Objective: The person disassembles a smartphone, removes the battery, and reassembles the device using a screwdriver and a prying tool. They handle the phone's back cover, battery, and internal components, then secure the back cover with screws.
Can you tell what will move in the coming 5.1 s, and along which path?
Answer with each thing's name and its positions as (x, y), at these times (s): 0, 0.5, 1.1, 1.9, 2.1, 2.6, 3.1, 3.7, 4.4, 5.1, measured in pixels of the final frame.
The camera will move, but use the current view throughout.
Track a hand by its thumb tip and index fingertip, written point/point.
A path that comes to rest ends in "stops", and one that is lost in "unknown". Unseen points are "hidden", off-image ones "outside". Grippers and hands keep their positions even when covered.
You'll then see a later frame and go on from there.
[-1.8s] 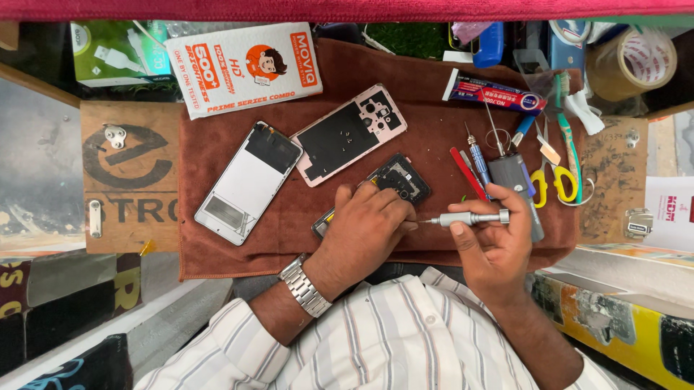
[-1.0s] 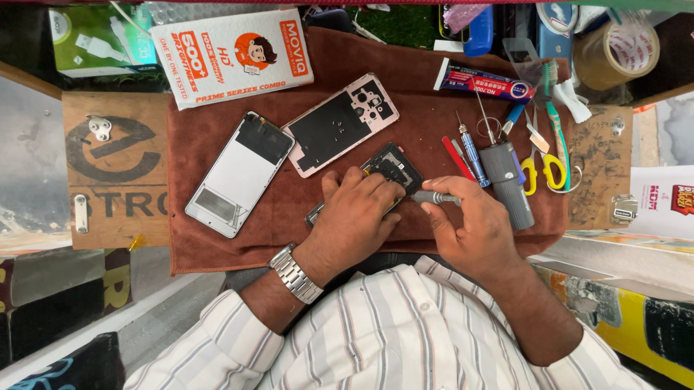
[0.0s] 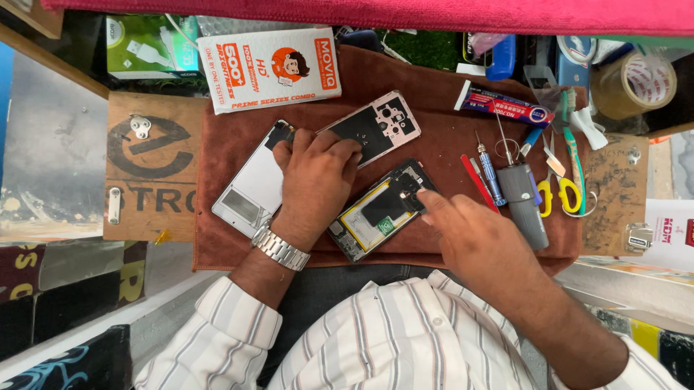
silver precision screwdriver: hidden hidden (439, 208) (448, 195) (447, 182) (440, 183) hidden hidden hidden (445, 173)
left hand: (354, 158)/(355, 153) (368, 156)/(362, 145) (409, 208)/(410, 199) (408, 199)/(406, 193) (412, 205)/(415, 182) (420, 213)/(420, 180) (325, 151)/(323, 132) (325, 178)/(330, 174) (386, 182)/(377, 178) (401, 187)/(400, 179)
right hand: (435, 229)/(423, 191) (441, 237)/(419, 193) (441, 209)/(440, 185) (455, 202)/(455, 178) (450, 188)/(451, 165) (450, 195)/(437, 172) (437, 180)/(438, 158) (435, 176)/(435, 155) (437, 190)/(423, 146) (452, 167)/(453, 145)

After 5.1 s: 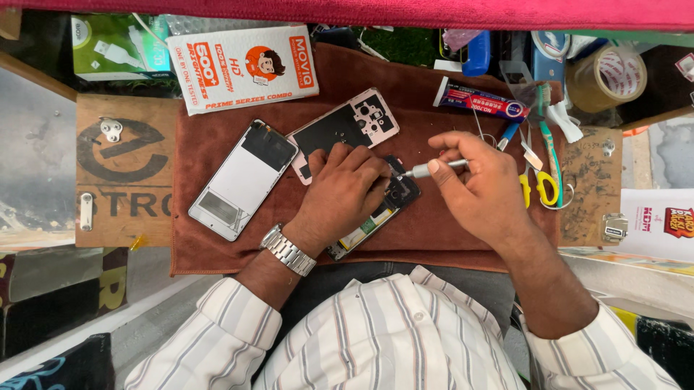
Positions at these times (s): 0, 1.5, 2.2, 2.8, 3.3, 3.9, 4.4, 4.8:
silver precision screwdriver: (426, 170) (401, 156) (402, 154) (401, 156) hidden hidden hidden hidden
left hand: (384, 185)/(382, 177) (354, 166)/(353, 150) (381, 187)/(378, 158) (381, 186)/(379, 160) (382, 186)/(379, 159) (338, 154)/(337, 147) (336, 143)/(333, 137) (337, 144)/(333, 139)
right hand: (433, 164)/(433, 142) (403, 160)/(392, 139) (408, 161)/(397, 144) (410, 162)/(393, 149) (394, 145)/(397, 125) (396, 157)/(385, 118) (389, 150)/(394, 128) (395, 160)/(382, 123)

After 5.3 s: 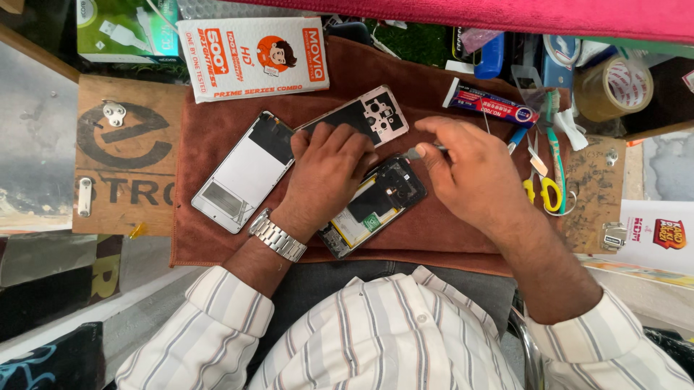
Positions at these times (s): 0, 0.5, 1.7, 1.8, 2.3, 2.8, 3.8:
silver precision screwdriver: (418, 153) (413, 159) (397, 169) (394, 172) hidden hidden (452, 199)
left hand: (372, 157)/(364, 152) (375, 172)/(370, 161) (374, 193)/(376, 171) (375, 192)/(376, 169) (335, 133)/(336, 116) (341, 142)/(346, 136) (403, 201)/(391, 190)
right hand: (420, 147)/(420, 123) (419, 153)/(417, 133) (402, 177)/(388, 155) (403, 179)/(385, 158) (388, 172)/(393, 152) (385, 175)/(371, 149) (460, 199)/(464, 183)

